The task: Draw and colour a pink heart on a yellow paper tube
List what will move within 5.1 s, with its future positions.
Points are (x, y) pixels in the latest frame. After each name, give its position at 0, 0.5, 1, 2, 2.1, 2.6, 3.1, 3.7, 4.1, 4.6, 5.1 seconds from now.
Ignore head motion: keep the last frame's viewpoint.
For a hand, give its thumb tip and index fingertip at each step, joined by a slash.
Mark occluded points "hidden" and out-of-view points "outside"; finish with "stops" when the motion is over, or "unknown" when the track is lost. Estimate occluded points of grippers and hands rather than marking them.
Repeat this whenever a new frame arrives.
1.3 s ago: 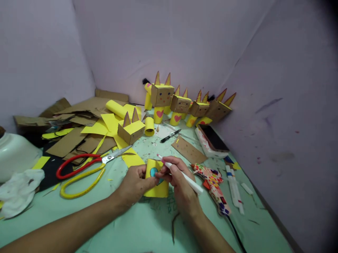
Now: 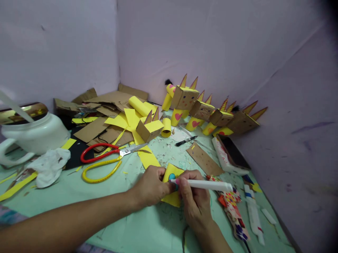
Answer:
white marker with pink tip: (202, 185) (201, 184) (201, 182) (203, 178) (202, 178) (205, 179) (203, 179) (208, 176) (210, 179) (207, 178) (208, 176)
left hand: (182, 188)/(175, 186) (179, 188)/(175, 187) (176, 188)/(175, 187) (185, 186)/(174, 187) (184, 187)/(176, 187) (183, 185)/(173, 185) (180, 184)/(174, 186) stops
right hand: (182, 179)/(180, 183) (180, 179)/(178, 183) (180, 177)/(178, 180) (184, 172)/(182, 176) (184, 171)/(182, 175) (185, 172)/(183, 177) (185, 174)/(184, 180) (189, 170)/(187, 174) (190, 171)/(188, 175) (187, 171)/(186, 176) (190, 169)/(188, 173)

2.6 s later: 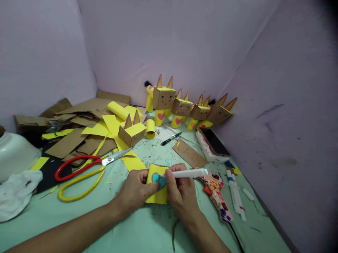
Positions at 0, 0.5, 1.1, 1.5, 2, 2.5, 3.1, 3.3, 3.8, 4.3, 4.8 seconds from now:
yellow paper tube: (157, 184) (157, 184) (157, 183) (158, 183) (157, 183) (157, 182) (156, 181) (156, 181) (155, 180) (155, 179) (154, 178)
blue heart template: (159, 181) (159, 181) (159, 179) (159, 179) (159, 180) (159, 179) (158, 177) (158, 177) (157, 176) (156, 175) (155, 174)
white marker with pink tip: (186, 174) (185, 174) (189, 171) (191, 173) (188, 173) (189, 171) (190, 173) (189, 176) (188, 178) (187, 180) (185, 182)
left hand: (166, 184)/(158, 186) (164, 183)/(160, 186) (163, 183)/(161, 184) (162, 181)/(156, 186) (163, 182)/(159, 185) (163, 182)/(159, 184) (164, 180)/(159, 180) (164, 179)/(160, 179) (163, 177)/(159, 179) (161, 178)/(157, 179) (160, 177)/(157, 178)
right hand: (167, 171)/(167, 176) (167, 172)/(168, 179) (171, 168)/(170, 173) (172, 169)/(171, 173) (169, 170)/(169, 175) (172, 167)/(171, 171) (172, 169)/(172, 173) (172, 171)/(171, 175) (170, 172)/(170, 176) (169, 175)/(168, 179) (167, 178)/(166, 182)

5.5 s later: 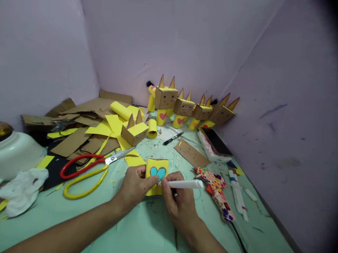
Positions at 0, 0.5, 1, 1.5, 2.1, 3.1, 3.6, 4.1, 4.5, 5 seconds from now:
yellow paper tube: (156, 177) (157, 177) (162, 183) (162, 177) (166, 178) (159, 180) stops
blue heart template: (158, 173) (158, 173) (162, 180) (164, 175) (166, 181) (161, 182) (160, 185) (160, 184) (160, 183) (160, 181)
white marker with pink tip: (182, 184) (193, 181) (185, 182) (187, 187) (192, 182) (197, 190) (186, 196) (186, 197) (188, 195) (192, 193)
left hand: (159, 177)/(155, 181) (164, 176)/(161, 174) (167, 184)/(165, 181) (164, 182)/(164, 178) (163, 185)/(160, 170) (161, 179)/(159, 179) (158, 180)/(156, 181) (158, 178)/(154, 181) (159, 179)/(155, 181) (159, 178)/(158, 178)
right hand: (163, 181)/(163, 187) (176, 169)/(183, 164) (165, 180)/(177, 171) (167, 176)/(177, 176) (171, 174)/(185, 170) (175, 178)/(171, 180) (165, 183)/(162, 184) (164, 183)/(162, 184) (167, 182)/(165, 183) (171, 180)/(168, 182)

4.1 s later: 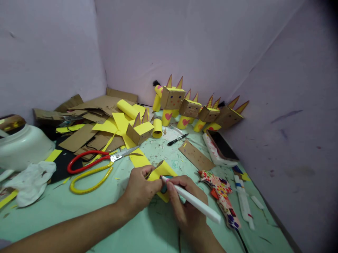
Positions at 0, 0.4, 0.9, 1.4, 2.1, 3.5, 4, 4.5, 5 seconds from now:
yellow paper tube: (163, 179) (163, 180) (163, 180) (163, 179) (162, 180) (163, 179) (163, 179) (163, 179) (164, 171)
blue heart template: (165, 185) (164, 184) (164, 182) (165, 182) (165, 182) (164, 182) (165, 181) (165, 180) (165, 172)
white marker with pink tip: (192, 200) (194, 198) (199, 196) (201, 195) (204, 200) (198, 200) (202, 199) (209, 200) (191, 180)
left hand: (163, 178)/(159, 181) (164, 179)/(160, 182) (165, 178)/(163, 178) (165, 179)/(163, 178) (166, 178)/(163, 179) (164, 178)/(162, 179) (166, 177)/(163, 177) (166, 177)/(164, 175) (169, 173)/(166, 162)
right hand: (170, 184)/(167, 185) (173, 183)/(170, 184) (177, 181)/(174, 183) (178, 179)/(177, 182) (181, 183)/(177, 182) (175, 187)/(173, 183) (179, 185)/(177, 182) (185, 183)/(183, 181) (176, 175)/(180, 162)

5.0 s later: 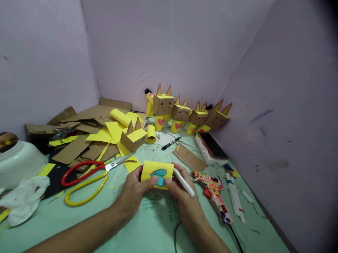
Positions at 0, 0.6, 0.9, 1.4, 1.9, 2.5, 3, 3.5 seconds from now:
yellow paper tube: (157, 175) (160, 174) (157, 167) (155, 165) stops
blue heart template: (159, 176) (162, 176) (161, 169) (165, 183) (170, 182) (194, 186) (191, 189) (231, 167)
white marker with pink tip: (183, 182) (192, 175) (186, 176) (185, 177) (186, 177) (243, 167) (196, 189) (239, 166)
left hand: (162, 177)/(159, 167) (155, 169)/(164, 173) (151, 166)/(159, 162) (149, 164)/(156, 157) (147, 164)/(157, 162) (147, 165)/(154, 161) stops
right hand: (169, 178)/(172, 165) (177, 171)/(182, 155) (170, 175)/(179, 160) (170, 177)/(178, 163) (176, 178)/(180, 160) (238, 169)/(233, 153) (196, 189)/(181, 177) (237, 169)/(232, 156)

